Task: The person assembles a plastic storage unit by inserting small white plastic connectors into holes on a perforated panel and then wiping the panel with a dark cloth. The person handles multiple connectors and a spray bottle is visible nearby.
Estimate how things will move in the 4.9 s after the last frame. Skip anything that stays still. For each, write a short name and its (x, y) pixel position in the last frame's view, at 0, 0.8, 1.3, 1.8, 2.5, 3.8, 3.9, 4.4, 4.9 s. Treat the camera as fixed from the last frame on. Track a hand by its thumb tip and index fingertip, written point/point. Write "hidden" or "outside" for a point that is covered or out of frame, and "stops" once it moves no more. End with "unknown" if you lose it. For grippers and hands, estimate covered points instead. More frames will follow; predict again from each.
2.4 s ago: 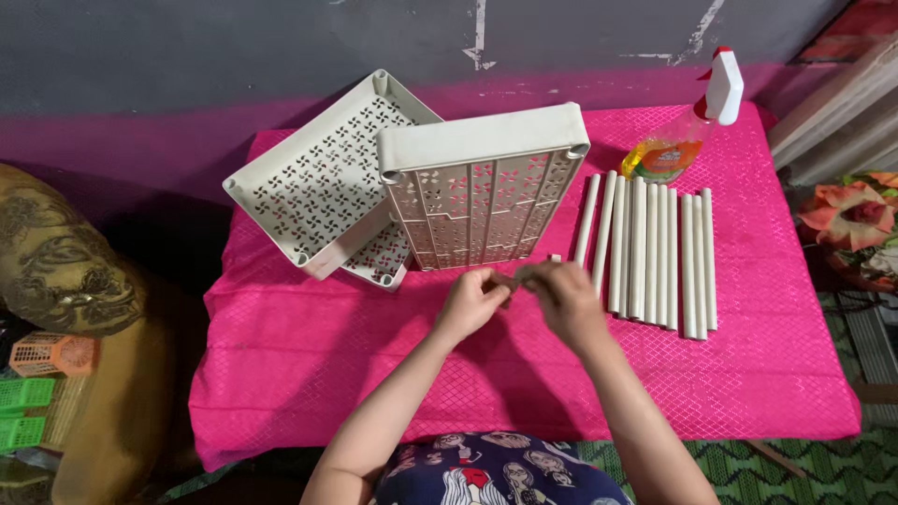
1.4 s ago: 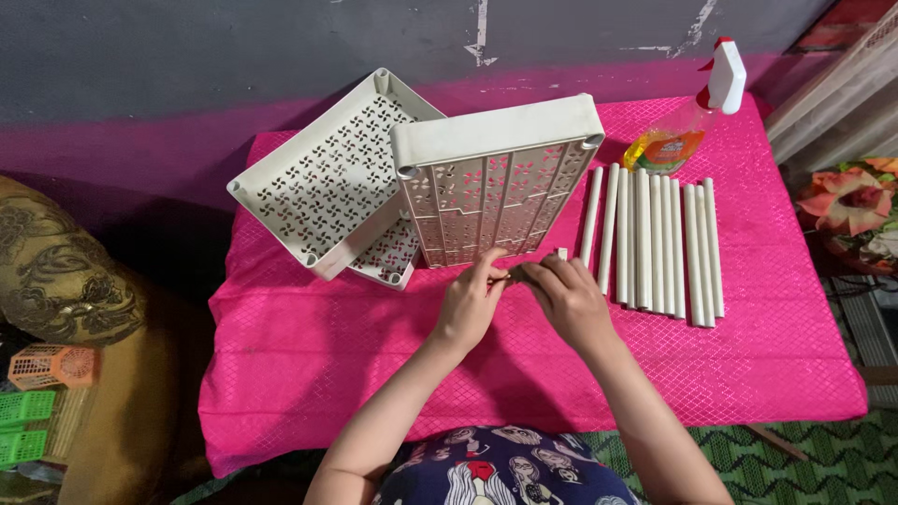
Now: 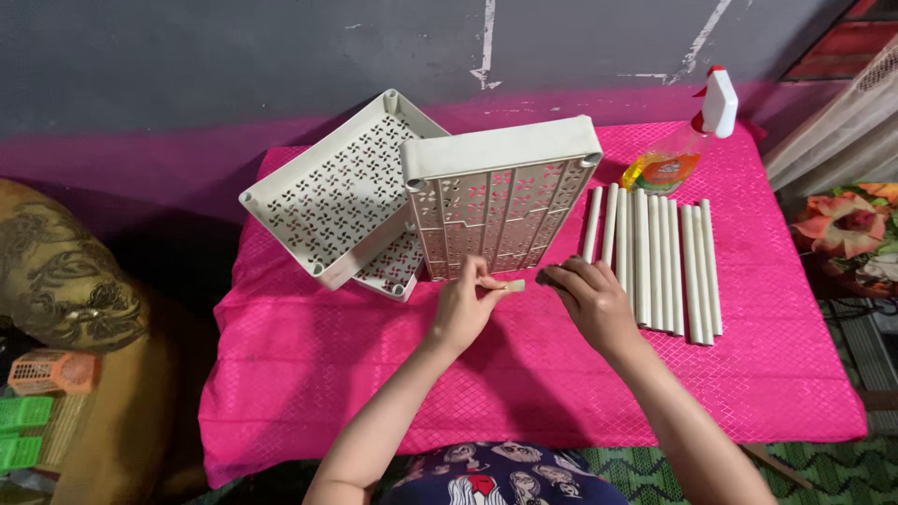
small white plastic connector: (512, 286) (514, 281) (507, 282) (505, 282) (505, 281) (517, 266) (514, 268) (513, 279) (525, 268)
dark cloth: (544, 278) (529, 289) (525, 278) (526, 276) (531, 280) (529, 309) (529, 310) (539, 277) (544, 271)
left hand: (503, 288)/(483, 274) (502, 281)/(477, 265) (507, 286)/(500, 262) (506, 287)/(495, 277) (508, 284)/(492, 276) (509, 267)/(520, 263) (507, 268)/(518, 266) (509, 272)/(516, 269) (525, 273)/(526, 266)
right hand: (555, 287)/(549, 270) (537, 296)/(537, 280) (529, 294)/(528, 276) (533, 290)/(528, 274) (536, 292)/(530, 279) (524, 276)/(511, 280) (526, 276)/(514, 278) (525, 281)/(537, 265) (529, 269)/(534, 249)

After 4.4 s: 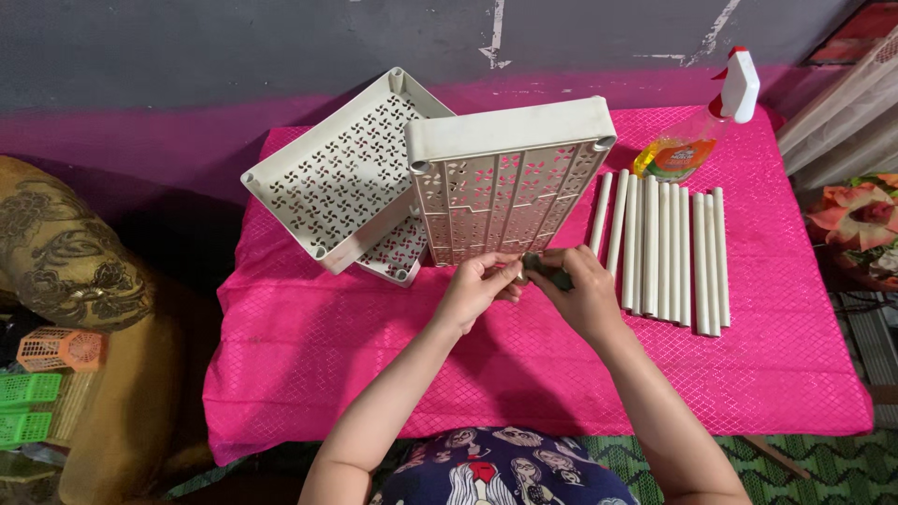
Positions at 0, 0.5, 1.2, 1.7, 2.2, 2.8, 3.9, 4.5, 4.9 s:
small white plastic connector: (519, 272) (532, 260) (529, 265) (538, 260) (532, 264) (528, 259) (531, 268) (530, 263) (535, 261)
dark cloth: (547, 271) (552, 265) (559, 274) (560, 282) (553, 280) (536, 267) (566, 272) (559, 280) (573, 272)
right hand: (532, 275)/(545, 259) (536, 262)/(543, 242) (545, 270)/(552, 255) (541, 266)/(550, 256) (539, 274)/(550, 262) (538, 272)/(540, 257) (552, 272)/(553, 261) (552, 266)/(556, 256) (558, 264)/(559, 255)

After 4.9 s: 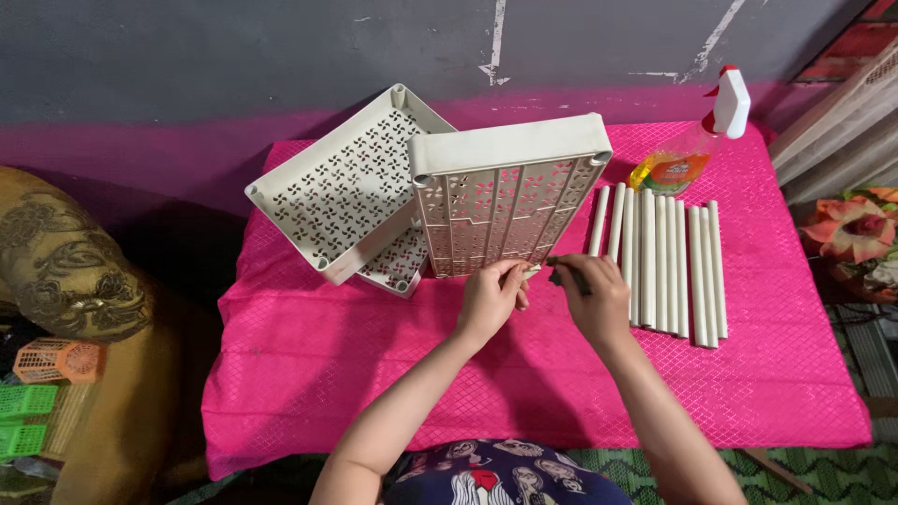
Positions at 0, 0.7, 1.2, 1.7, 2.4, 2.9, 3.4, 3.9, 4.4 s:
dark cloth: (568, 278) (551, 270) (554, 285) (548, 299) (561, 294) (546, 310) (552, 297) (555, 290) (561, 284)
left hand: (523, 267)/(530, 266) (525, 269)/(530, 269) (531, 273)/(527, 269) (539, 287)/(530, 278) (537, 280)/(536, 272) (535, 284)/(533, 277) (533, 277)/(534, 269) (528, 278)/(528, 271) (520, 274)/(527, 268)
right hand: (554, 270)/(555, 261) (546, 279)/(549, 266) (539, 273)/(544, 262) (539, 277)/(536, 268) (550, 280)/(553, 272) (546, 273)/(535, 274) (547, 275)/(550, 272) (544, 273)/(550, 272) (552, 267)/(555, 265)

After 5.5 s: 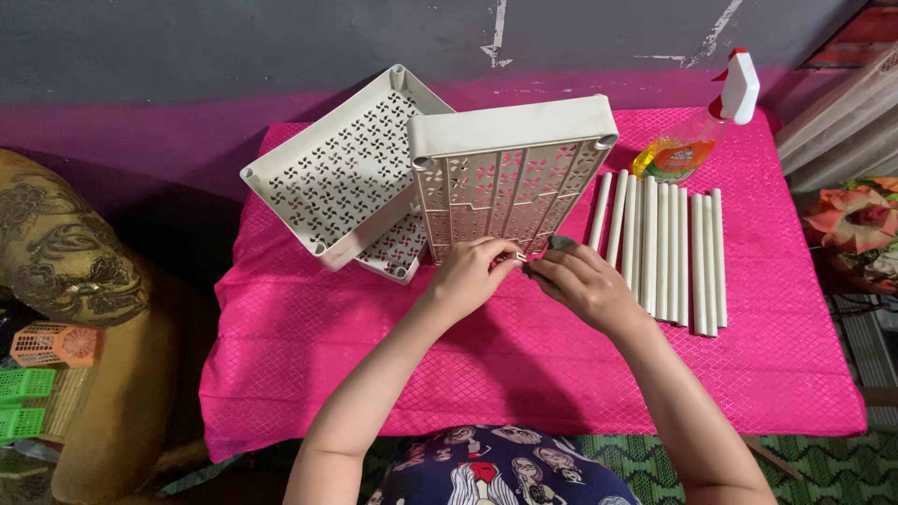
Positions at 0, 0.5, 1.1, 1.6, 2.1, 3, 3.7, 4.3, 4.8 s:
dark cloth: (556, 248) (557, 247) (558, 248) (552, 277) (559, 240) (567, 266) (557, 278) (553, 279) (543, 311)
right hand: (540, 280)/(536, 261) (546, 283)/(531, 267) (540, 281)/(541, 266) (543, 282)/(548, 265) (543, 270)/(533, 254) (553, 254)/(560, 240) (542, 267)/(549, 255) (542, 267)/(549, 259) (540, 281)/(526, 281)

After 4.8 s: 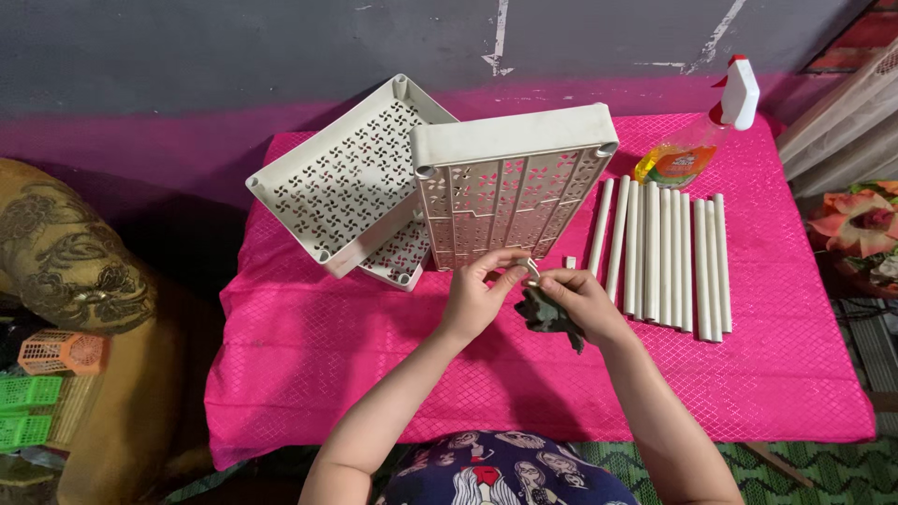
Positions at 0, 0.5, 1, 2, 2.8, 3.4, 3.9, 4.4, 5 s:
small white plastic connector: (532, 268) (521, 267) (521, 267) (522, 275) (525, 275) (522, 278) (514, 305) hidden hidden
dark cloth: (547, 313) (549, 293) (561, 277) (546, 286) (573, 248) (572, 286) (604, 298) (620, 303) (626, 298)
left hand: (523, 270)/(526, 254) (518, 271)/(523, 253) (518, 270)/(522, 255) (524, 278)/(526, 256) (525, 285)/(527, 264) (517, 268)/(510, 276) (519, 298)/(509, 297) (545, 281)/(534, 272) (557, 264)/(564, 266)
right hand: (544, 283)/(530, 283) (540, 281)/(542, 266) (541, 268)/(547, 255) (540, 273)/(549, 262) (543, 280)/(545, 266) (564, 274)/(569, 263) (600, 275)/(605, 268) (618, 283)/(621, 278) (624, 277)/(625, 271)

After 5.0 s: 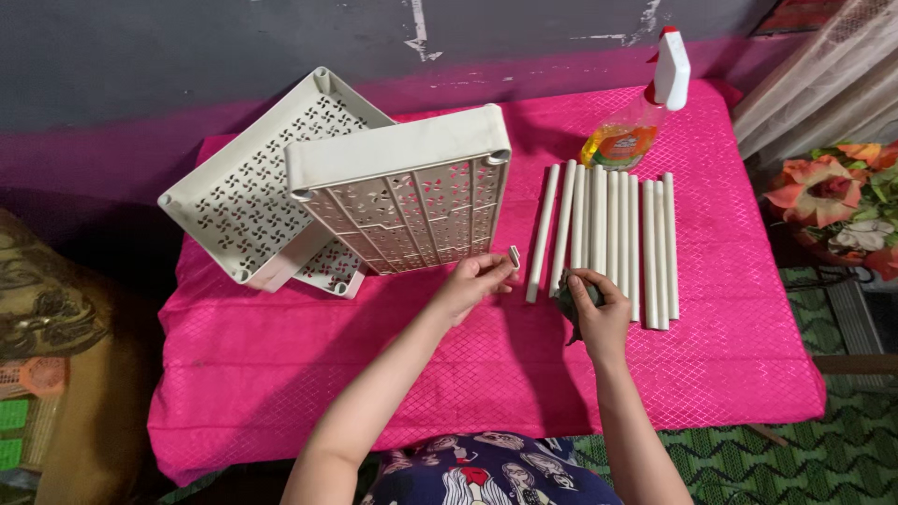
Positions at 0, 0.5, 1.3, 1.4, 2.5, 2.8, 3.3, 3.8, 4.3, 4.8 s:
small white plastic connector: (514, 257) (486, 298) (460, 297) (462, 297) (462, 286) (458, 294) (464, 286) (456, 278) (462, 278) (464, 281)
dark cloth: (575, 299) (521, 322) (487, 309) (490, 302) (495, 296) (509, 291) (494, 309) (503, 291) (476, 287) (496, 288)
left hand: (506, 266)/(515, 267) (469, 294)/(488, 303) (451, 289)/(466, 289) (448, 294)/(464, 297) (450, 283)/(467, 286) (444, 291)/(448, 300) (441, 273)/(463, 274) (448, 279)/(461, 267) (458, 277)/(469, 269) (461, 275)/(467, 273)
right hand: (572, 278)/(574, 270) (508, 299)/(503, 284) (480, 285)/(484, 281) (475, 283)/(482, 278) (485, 279)/(492, 273) (495, 274)/(501, 263) (477, 292)/(483, 280) (484, 289)/(499, 273) (467, 303)/(469, 287) (482, 289)/(485, 277)

